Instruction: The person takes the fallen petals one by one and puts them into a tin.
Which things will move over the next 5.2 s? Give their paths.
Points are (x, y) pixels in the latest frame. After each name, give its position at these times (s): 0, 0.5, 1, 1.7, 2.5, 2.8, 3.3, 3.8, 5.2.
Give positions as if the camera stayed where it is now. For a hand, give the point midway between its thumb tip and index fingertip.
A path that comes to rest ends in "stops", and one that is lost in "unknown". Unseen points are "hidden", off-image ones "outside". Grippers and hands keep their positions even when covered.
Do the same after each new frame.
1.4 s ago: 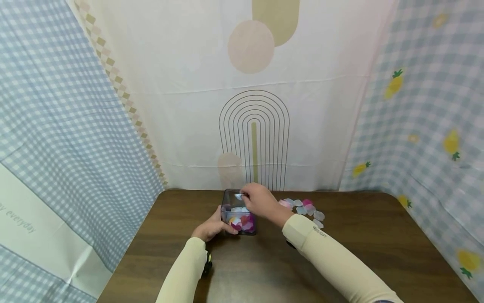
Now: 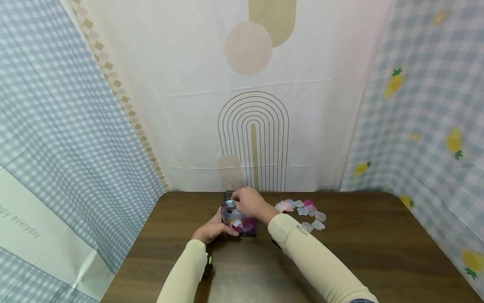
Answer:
light blue petal: (230, 203) (230, 202) (230, 201) (233, 214) stops
right hand: (234, 203) (234, 203) (232, 202) (231, 203) (245, 191) (280, 192) (310, 204) (306, 214) (303, 225)

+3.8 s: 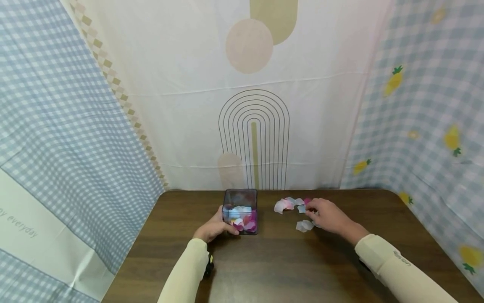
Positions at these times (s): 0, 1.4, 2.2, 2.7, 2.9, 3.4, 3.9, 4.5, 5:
translucent white petal: (304, 226) (301, 222) (292, 217) (273, 202) (267, 202) (261, 200) (246, 196) (238, 201) (237, 202)
right hand: (307, 212) (303, 223) (296, 220) (271, 201) (266, 201) (260, 198) (245, 196) (240, 201) (240, 202)

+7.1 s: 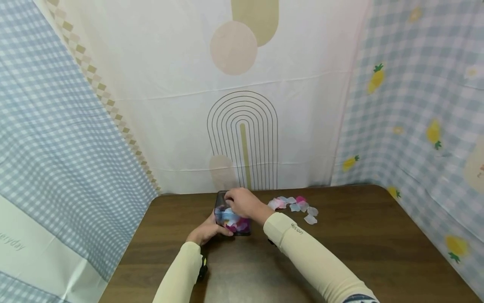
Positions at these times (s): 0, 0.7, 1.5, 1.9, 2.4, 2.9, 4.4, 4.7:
grayish white petal: (311, 220) (311, 220) (311, 220) (309, 219) (310, 217) (312, 212) (265, 188) (255, 187)
right hand: (227, 200) (271, 191) (311, 206) (310, 212) (312, 213) (314, 211) (268, 187) (257, 186)

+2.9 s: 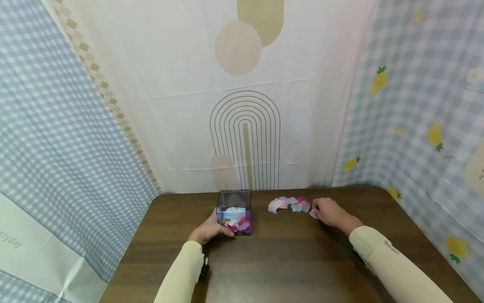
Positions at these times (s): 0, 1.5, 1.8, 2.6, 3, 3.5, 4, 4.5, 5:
grayish white petal: (314, 213) (268, 188) (257, 187) (227, 199) (227, 203) (228, 204) (228, 205) (228, 205) (229, 211)
right hand: (315, 211) (270, 188) (259, 186) (230, 198) (229, 202) stops

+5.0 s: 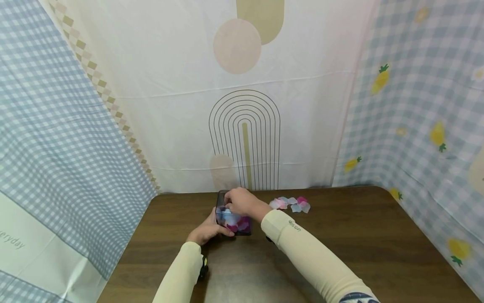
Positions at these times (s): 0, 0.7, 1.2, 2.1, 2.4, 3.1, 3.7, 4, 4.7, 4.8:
right hand: (228, 205) (227, 204) (226, 204) (229, 197) (250, 187) (295, 195) (285, 201) (275, 204) (274, 208) (275, 208)

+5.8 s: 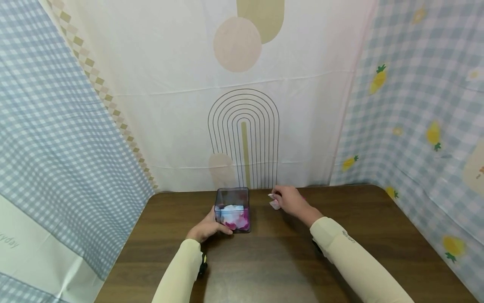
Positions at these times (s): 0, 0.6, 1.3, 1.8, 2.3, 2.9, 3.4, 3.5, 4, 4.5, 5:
pale pinkish white petal: (271, 195) (271, 199) (271, 201) (260, 197) (235, 194) (227, 197) (227, 201) (227, 201) (226, 203) (227, 211) (227, 211)
right hand: (274, 196) (273, 200) (273, 202) (262, 199) (238, 195) (230, 197) (230, 201) (229, 201) stops

